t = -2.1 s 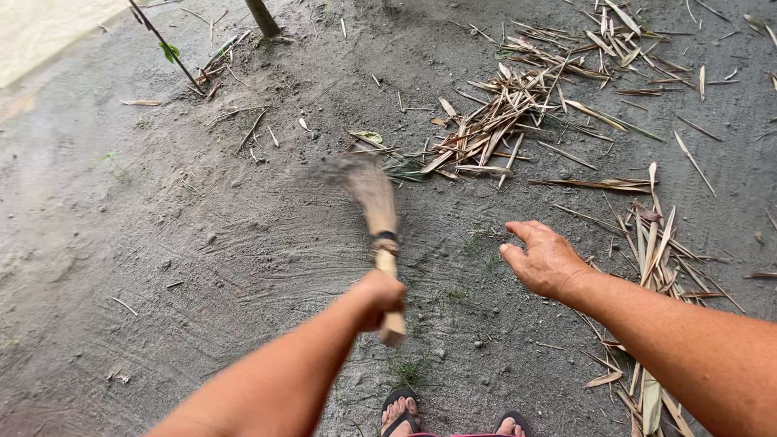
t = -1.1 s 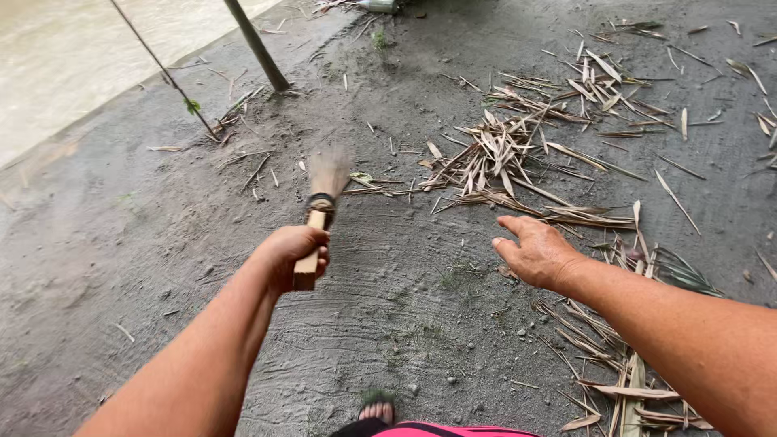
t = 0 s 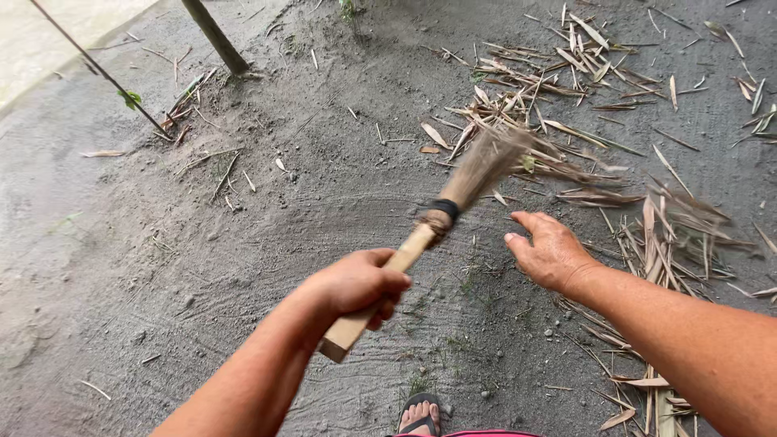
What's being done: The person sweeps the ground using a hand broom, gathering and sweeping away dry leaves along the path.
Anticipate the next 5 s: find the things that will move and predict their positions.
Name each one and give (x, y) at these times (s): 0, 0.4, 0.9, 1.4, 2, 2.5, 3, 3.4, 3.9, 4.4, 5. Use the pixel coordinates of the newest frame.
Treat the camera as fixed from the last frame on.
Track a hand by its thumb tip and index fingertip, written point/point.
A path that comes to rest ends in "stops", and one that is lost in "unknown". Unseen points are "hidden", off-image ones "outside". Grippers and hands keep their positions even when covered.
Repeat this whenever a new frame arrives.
hand broom with wooden handle: (439, 218) (370, 200) (529, 247) (459, 189) (327, 178) (477, 197) (358, 135) (491, 198) (493, 149) (490, 168) (640, 132)
pile of dry leaves: (510, 127) (516, 137) (516, 137) (516, 137) (516, 137) (514, 118) (519, 102) (523, 110) (534, 93) (539, 113) (539, 113)
left hand: (413, 282)/(416, 275) (398, 237)/(393, 237) (504, 289)/(498, 287) (454, 229)/(446, 228) (400, 236)/(394, 230) (464, 239)/(461, 242) (375, 167)/(370, 172) (502, 241)/(493, 246) (464, 203)/(463, 193) (492, 204)/(488, 203) (591, 180)/(575, 171)
right hand: (508, 236)/(516, 210) (530, 241)/(541, 216) (569, 242)/(573, 218) (625, 227)/(625, 200) (530, 224)/(534, 207) (491, 172)/(493, 158) (507, 174)/(509, 160) (530, 176)/(533, 160) (530, 168)/(534, 151) (613, 186)/(613, 170) (665, 173)/(668, 156)

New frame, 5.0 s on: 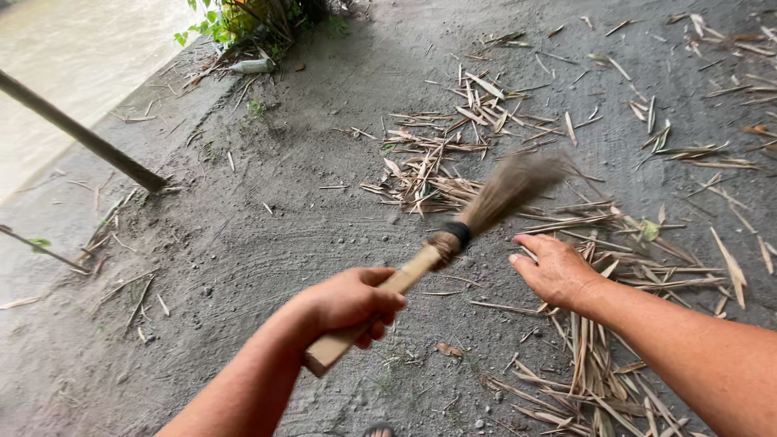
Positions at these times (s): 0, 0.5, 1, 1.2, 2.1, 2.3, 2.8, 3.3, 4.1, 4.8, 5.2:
hand broom with wooden handle: (449, 242) (324, 222) (431, 246) (365, 224) (411, 221) (408, 219) (302, 240) (454, 234) (450, 225) (300, 168) (408, 188)
pile of dry leaves: (437, 180) (437, 180) (486, 175) (508, 181) (530, 185) (524, 181) (547, 183) (547, 183) (547, 183) (547, 183) (517, 164)
left hand: (402, 308)/(405, 285) (339, 247)/(334, 247) (398, 280)/(407, 279) (325, 272)/(339, 260) (403, 251)/(402, 254) (384, 256)/(386, 259) (328, 272)/(324, 269) (433, 279)/(435, 279) (435, 269)/(434, 264) (320, 185)/(316, 191) (407, 219)/(406, 224)
right hand: (511, 258)/(517, 234) (479, 267)/(488, 253) (424, 215)/(434, 200) (425, 213)/(432, 200) (422, 216)/(429, 202) (392, 193)/(397, 178) (406, 213)/(411, 199) (468, 186)/(472, 172) (483, 191)/(491, 179) (433, 178)/(438, 166) (428, 161)/(433, 150)

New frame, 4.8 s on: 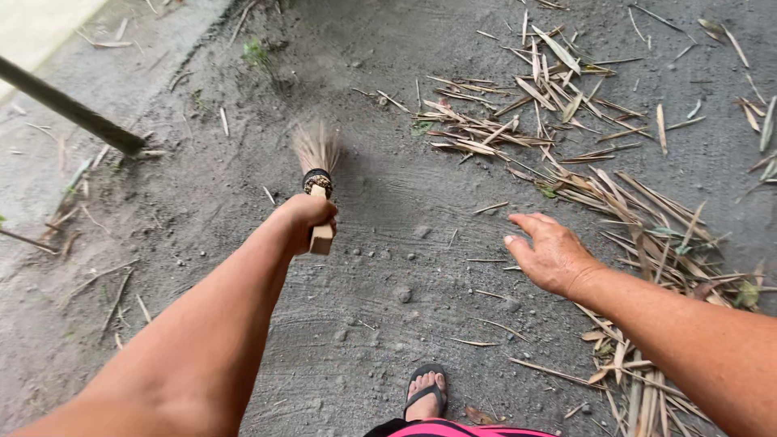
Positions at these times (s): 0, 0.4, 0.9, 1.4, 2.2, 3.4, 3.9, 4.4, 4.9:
hand broom with wooden handle: (317, 185) (464, 237) (391, 170) (444, 182) (389, 128) (408, 124) (413, 126) (558, 132) (420, 80)
pile of dry leaves: (637, 218) (597, 190) (571, 164) (623, 165) (623, 165) (623, 165) (623, 165) (694, 140) (714, 130)
left hand: (342, 211)/(336, 216) (460, 284)/(456, 285) (382, 228)/(383, 221) (452, 218)/(447, 218) (382, 171)/(378, 176) (394, 175)/(391, 169) (418, 159)/(417, 156) (520, 173)/(517, 174) (429, 118)/(422, 122)
right hand: (508, 239)/(513, 215) (502, 212)/(508, 189) (475, 182)/(479, 157) (552, 198)/(553, 175) (558, 172)/(558, 153) (488, 141)/(491, 122) (557, 192)/(562, 176) (613, 126)/(615, 108) (614, 135)/(618, 122)

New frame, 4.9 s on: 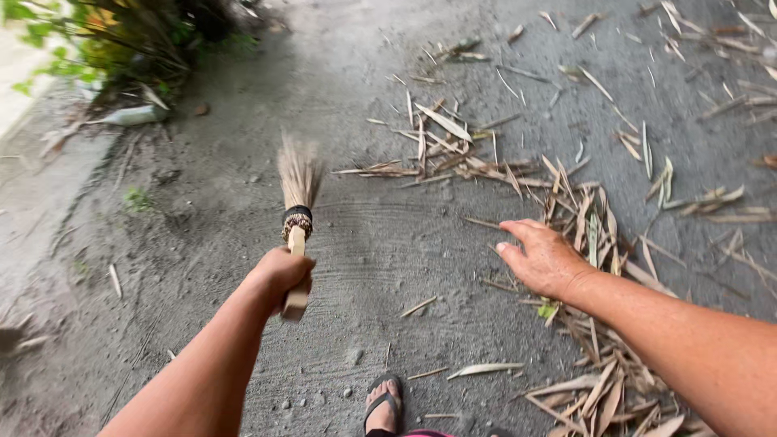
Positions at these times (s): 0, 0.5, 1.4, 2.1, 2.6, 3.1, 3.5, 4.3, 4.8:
hand broom with wooden handle: (296, 223) (434, 243) (367, 217) (324, 176) (444, 192) (441, 144) (340, 140) (392, 130) (371, 138)
pile of dry leaves: (589, 231) (558, 219) (584, 201) (584, 201) (584, 201) (625, 161) (586, 145) stops
left hand: (316, 261)/(311, 263) (426, 286)/(425, 285) (372, 253)/(372, 252) (323, 220)/(324, 217) (445, 223)/(439, 225) (406, 196)/(411, 187) (355, 164)/(350, 169) (367, 178)/(367, 172) (378, 164)/(374, 166)
right hand: (501, 249)/(503, 227) (448, 237)/(454, 217) (419, 205)/(422, 183) (410, 192)/(412, 171) (500, 189)/(501, 169) (515, 154)/(515, 134) (495, 168)/(497, 153) (455, 149)/(457, 134) (480, 182)/(485, 168)

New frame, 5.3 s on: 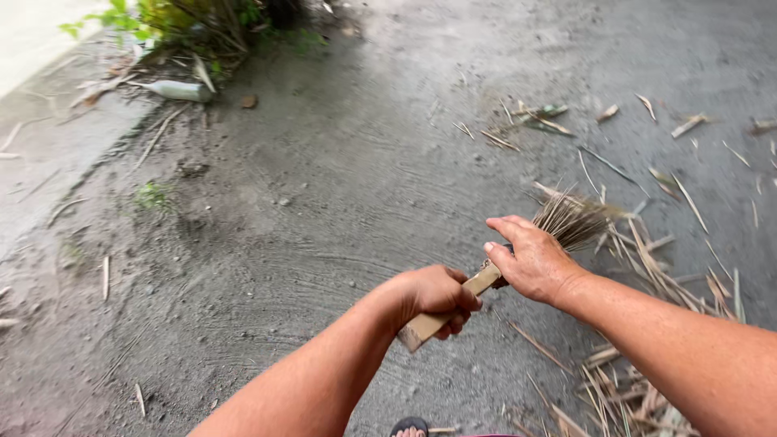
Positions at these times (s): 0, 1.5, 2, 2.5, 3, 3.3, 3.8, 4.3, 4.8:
hand broom with wooden handle: (498, 265) (474, 169) (473, 211) (455, 163) (479, 217) (469, 166) (460, 162) (655, 150) (538, 71)
pile of dry leaves: (656, 285) (698, 271) (698, 271) (639, 208) (678, 282) stops
left hand: (479, 304)/(475, 306) (456, 217)/(453, 210) (476, 256)/(464, 254) (437, 209)/(437, 203) (468, 251)/(466, 250) (457, 199)/(456, 203) (479, 181)/(476, 191) (602, 177)/(600, 181) (542, 117)/(527, 119)
right hand: (489, 245)/(492, 219) (594, 213)/(592, 190) (543, 235)/(545, 218) (487, 182)/(487, 166) (473, 169)/(472, 152) (472, 164)/(475, 152) (486, 173)/(472, 196) (579, 163)/(560, 173) (545, 139)/(528, 142)

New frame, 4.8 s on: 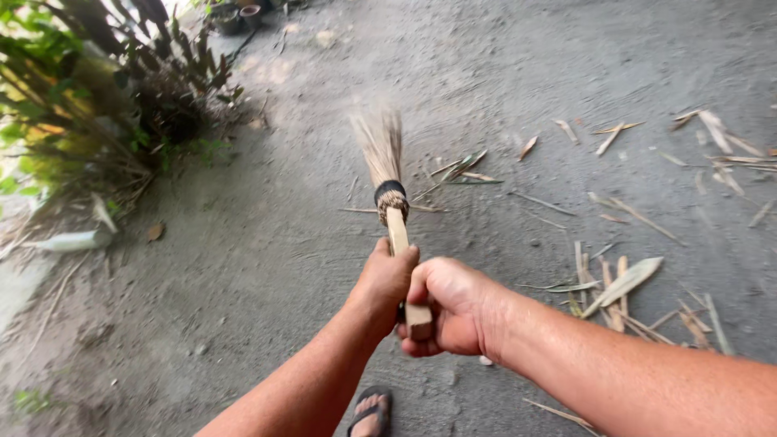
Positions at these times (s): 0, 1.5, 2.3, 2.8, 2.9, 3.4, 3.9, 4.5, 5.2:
hand broom with wooden handle: (391, 203) (369, 216) (432, 181) (369, 194) (398, 200) (401, 136) (375, 161) (504, 143) (327, 104)
left hand: (416, 245)/(408, 240) (411, 236)/(417, 249) (465, 212)/(468, 223) (407, 209)/(412, 221) (432, 220)/(438, 238) (413, 173)/(420, 176) (409, 177)/(409, 184) (498, 172)/(495, 182) (352, 115)/(353, 122)
right hand: (411, 300)/(393, 305) (390, 250)/(398, 256) (445, 236)/(452, 240) (401, 219)/(409, 222) (420, 231)/(422, 237) (372, 175)/(371, 181) (397, 175)/(400, 178) (461, 165)/(456, 173) (345, 115)/(349, 115)

